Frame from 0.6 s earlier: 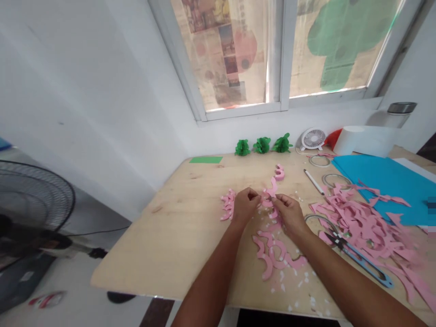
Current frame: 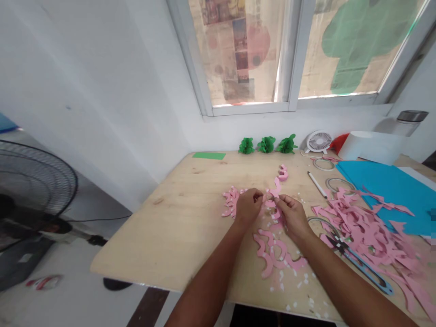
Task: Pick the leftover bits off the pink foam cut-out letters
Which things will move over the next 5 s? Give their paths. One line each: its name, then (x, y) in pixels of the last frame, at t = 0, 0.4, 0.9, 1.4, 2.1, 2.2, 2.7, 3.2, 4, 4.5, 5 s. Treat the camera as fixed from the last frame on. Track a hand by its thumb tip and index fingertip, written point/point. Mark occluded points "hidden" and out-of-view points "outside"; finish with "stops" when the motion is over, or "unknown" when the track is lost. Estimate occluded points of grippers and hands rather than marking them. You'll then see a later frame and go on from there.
pink foam cut-out letter: (275, 193) (272, 194) (270, 194) (265, 199) (264, 200) (264, 200) (273, 194) (265, 202) stops
pink foam cut-out letter: (268, 204) (265, 207) (264, 207) (260, 204) (261, 205) (260, 205) (259, 199) hidden hidden hidden hidden
left hand: (261, 199)/(265, 199) (267, 197)/(268, 199) (267, 199)/(268, 201) (263, 194)/(262, 197) (263, 194)/(263, 196) (263, 194)/(263, 196) (260, 192)/(257, 194) (263, 193)/(261, 195) stops
right hand: (275, 199)/(272, 199) (272, 201)/(269, 201) (272, 202)/(268, 202) (266, 205)/(267, 211) (266, 207)/(267, 212) (266, 207)/(267, 213) (273, 201)/(270, 202) (268, 205)/(270, 211) (266, 207)/(267, 214) (265, 208)/(265, 214) (265, 207)/(268, 216)

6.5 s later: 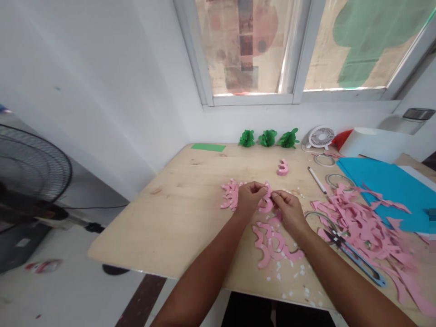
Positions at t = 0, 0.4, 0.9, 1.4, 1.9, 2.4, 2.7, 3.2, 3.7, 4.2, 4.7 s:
left hand: (269, 190)/(267, 193) (270, 191)/(268, 195) (271, 191)/(268, 194) (272, 194)/(272, 189) (274, 198)/(275, 191) (272, 200)/(274, 191) (273, 199)/(273, 192) (274, 198)/(272, 192) (273, 199)/(273, 191) (273, 201)/(273, 194) (272, 194)/(270, 192)
right hand: (271, 195)/(269, 200) (271, 195)/(269, 200) (271, 195)/(269, 200) (278, 191)/(277, 195) stops

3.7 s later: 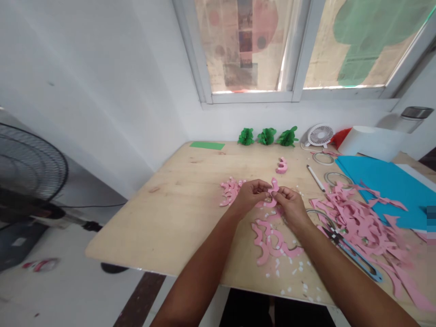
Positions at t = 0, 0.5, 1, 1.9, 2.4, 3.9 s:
left hand: (273, 196)/(272, 189) (272, 199)/(273, 192) (271, 191)/(270, 190) (268, 188)/(266, 192) stops

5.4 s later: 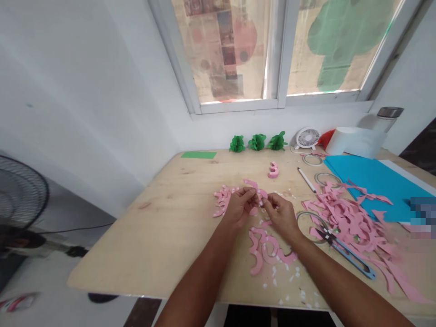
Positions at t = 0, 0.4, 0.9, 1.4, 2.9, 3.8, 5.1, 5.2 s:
pink foam cut-out letter: (257, 190) (257, 191) (260, 187) (262, 186) (271, 185) stops
left hand: (256, 191)/(255, 194) (257, 191)/(254, 194) (262, 195)/(260, 198) (266, 200)/(266, 206) (264, 201)/(263, 195) (261, 199)/(263, 198) stops
right hand: (264, 201)/(262, 204) (262, 200)/(265, 207) (267, 197)/(269, 202) (268, 196)/(270, 202) (269, 195)/(273, 204) (268, 196)/(269, 206) (268, 195)/(270, 204) (269, 195)/(271, 203)

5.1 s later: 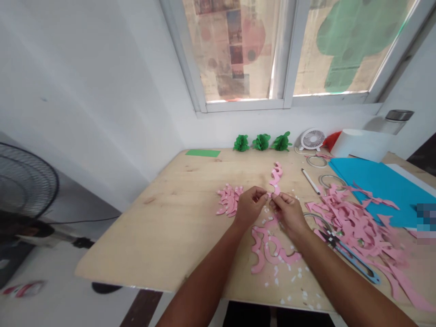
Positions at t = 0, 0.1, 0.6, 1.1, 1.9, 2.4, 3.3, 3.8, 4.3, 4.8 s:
pink foam cut-out letter: (275, 184) (275, 184) (273, 185) (270, 185) (267, 186) (267, 183) (261, 184) (260, 184) (257, 184) (261, 188)
right hand: (272, 195)/(273, 204) (273, 194)/(274, 203) (273, 195)/(273, 200) (272, 196)/(272, 198) (271, 196)/(271, 200) (271, 195)/(271, 195) (269, 200)/(265, 198) (269, 200)/(264, 197) (267, 201)/(263, 198) (273, 194)/(271, 192)

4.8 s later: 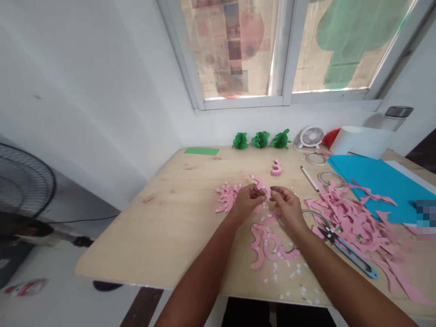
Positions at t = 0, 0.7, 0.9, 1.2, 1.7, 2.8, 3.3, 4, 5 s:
pink foam cut-out letter: (260, 185) (263, 190) (263, 190) (263, 190) (268, 188) (270, 191) (271, 191) (271, 193) (265, 187)
right hand: (272, 192)/(270, 189) (270, 195)/(269, 198) (268, 197)/(268, 199) (266, 198)/(265, 202) (269, 195)/(268, 198) (269, 198)/(266, 198) stops

